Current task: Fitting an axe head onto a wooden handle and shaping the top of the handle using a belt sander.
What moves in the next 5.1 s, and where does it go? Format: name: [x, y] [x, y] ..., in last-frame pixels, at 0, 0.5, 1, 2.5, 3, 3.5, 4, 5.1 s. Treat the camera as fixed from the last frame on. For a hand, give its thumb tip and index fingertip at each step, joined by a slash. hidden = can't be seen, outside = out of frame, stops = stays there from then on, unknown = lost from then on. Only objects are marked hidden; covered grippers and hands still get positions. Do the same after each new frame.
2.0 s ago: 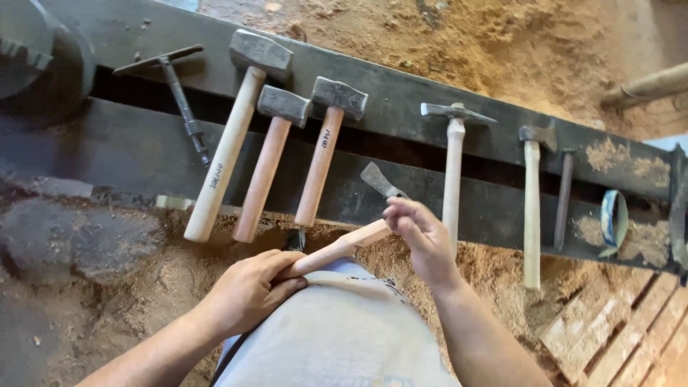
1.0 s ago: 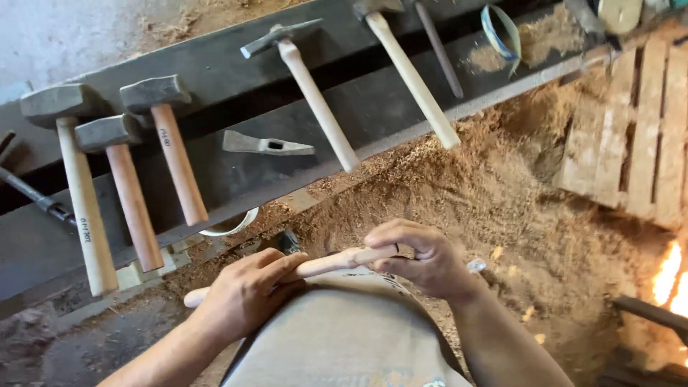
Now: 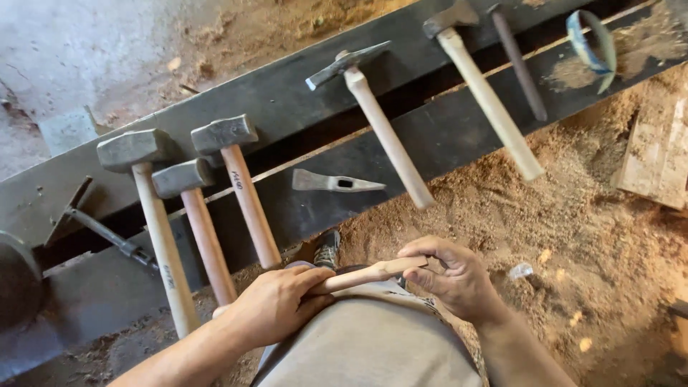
bare wooden handle: [323, 285] [268, 260] [261, 272] [316, 292] outside outside outside outside
left hand: [332, 299]/[333, 281] [269, 273]/[249, 277] [258, 284]/[258, 282] [307, 310]/[305, 300] outside outside outside outside
right hand: [408, 277]/[403, 258] [365, 190]/[366, 168] [366, 187]/[362, 181] [411, 274]/[402, 259] outside outside outside outside

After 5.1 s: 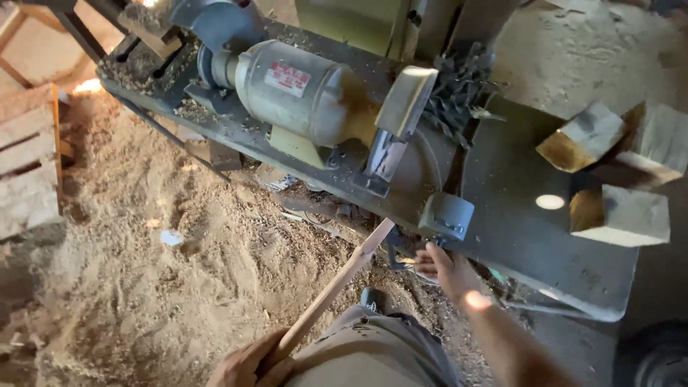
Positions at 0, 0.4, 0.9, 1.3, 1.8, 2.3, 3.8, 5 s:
bare wooden handle: [324, 301] [332, 304] [355, 251] [354, 233] stops
left hand: [292, 361]/[287, 326] [312, 363]/[300, 328] [345, 303]/[334, 285] [341, 290]/[332, 276] [342, 283]/[327, 266] [341, 284]/[327, 270] stops
right hand: [430, 244]/[416, 255] [384, 304]/[389, 311] [378, 215]/[375, 243] [367, 197]/[405, 221] [369, 192]/[369, 221] [366, 193]/[373, 228] [389, 203]/[384, 176] [384, 202]/[383, 177]

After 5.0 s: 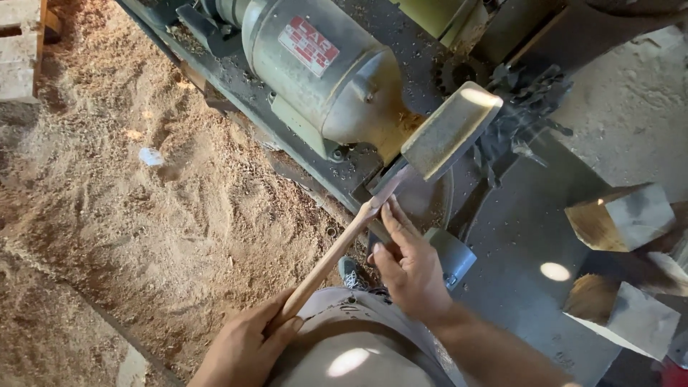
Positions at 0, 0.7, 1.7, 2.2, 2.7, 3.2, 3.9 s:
bare wooden handle: [328, 260] [329, 262] [324, 264] [327, 260] [324, 263] [326, 261] [305, 280]
left hand: [302, 322]/[290, 291] [303, 324]/[296, 292] [297, 325]/[291, 293] [300, 320]/[294, 288] [295, 323]/[291, 293] [299, 320]/[292, 288] [275, 343]/[273, 309]
right hand: [379, 245]/[388, 208] [379, 246]/[387, 207] [372, 251]/[386, 208] [376, 248]/[387, 207] [369, 253]/[384, 208] [371, 249]/[384, 204] [360, 271]/[370, 221]

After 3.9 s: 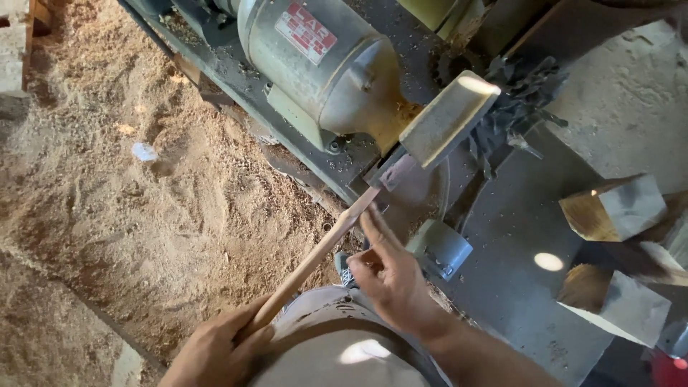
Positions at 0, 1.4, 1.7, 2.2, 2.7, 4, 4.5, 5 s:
bare wooden handle: [302, 270] [317, 263] [313, 268] [323, 255] [323, 258] [325, 255] [315, 264] [309, 282]
left hand: [273, 332]/[270, 299] [295, 306]/[287, 313] [297, 305]/[286, 312] [304, 299]/[287, 315] [301, 303]/[297, 287] [302, 302]/[297, 277] [294, 321]/[293, 296] [278, 341]/[285, 309]
right hand: [357, 259]/[367, 210] [373, 256]/[379, 212] [376, 253]/[379, 208] [380, 247]/[390, 200] [379, 248]/[389, 200] [374, 249]/[390, 198] [370, 261]/[381, 208] [360, 282]/[380, 232]

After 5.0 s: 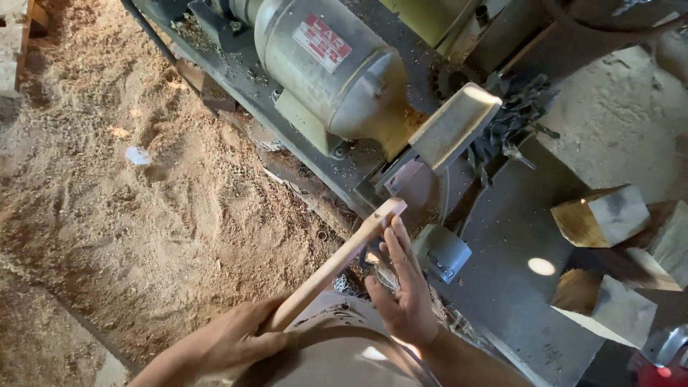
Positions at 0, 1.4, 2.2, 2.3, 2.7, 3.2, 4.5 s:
bare wooden handle: [320, 278] [337, 245] [340, 241] [339, 241] [338, 242] [339, 243] [332, 258]
left hand: [291, 335]/[294, 307] [310, 296]/[308, 270] [312, 298]/[313, 282] [312, 298]/[308, 276] [310, 299]/[313, 273] [315, 294]/[314, 269] [300, 311]/[297, 282]
right hand: [371, 278]/[391, 230] [388, 252]/[383, 254] [390, 251]/[384, 253] [388, 252]/[383, 252] [384, 254]/[399, 196] [389, 251]/[383, 250] [384, 261]/[382, 255]

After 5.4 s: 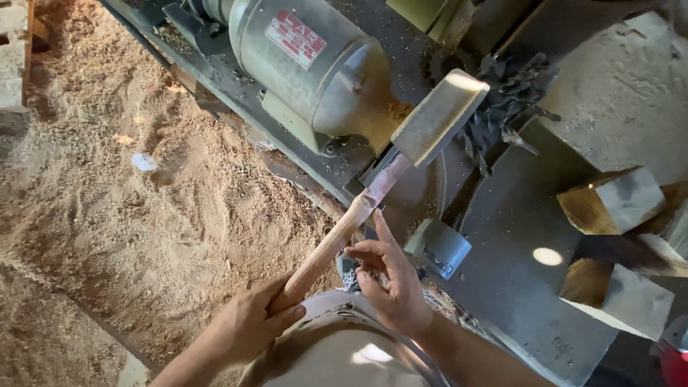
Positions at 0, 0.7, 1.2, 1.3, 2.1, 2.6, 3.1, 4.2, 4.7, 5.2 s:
bare wooden handle: [320, 257] [326, 255] [327, 252] [328, 250] [328, 250] [331, 248] [332, 248] [321, 265] [324, 254] [323, 253]
left hand: [302, 310]/[295, 290] [310, 308]/[287, 314] [310, 307]/[289, 310] [311, 305]/[288, 311] [307, 313]/[301, 281] [312, 310]/[300, 306] [312, 309]/[294, 310] [299, 320]/[297, 282] [305, 305]/[306, 273] [299, 303]/[306, 283]
right hand: [363, 275]/[354, 255] [367, 273]/[361, 269] [367, 274]/[361, 266] [370, 273]/[364, 259] [365, 274]/[354, 267] [367, 271]/[359, 273] [366, 270]/[357, 266] [358, 288]/[360, 246] [366, 270]/[359, 234] [362, 272]/[352, 238]

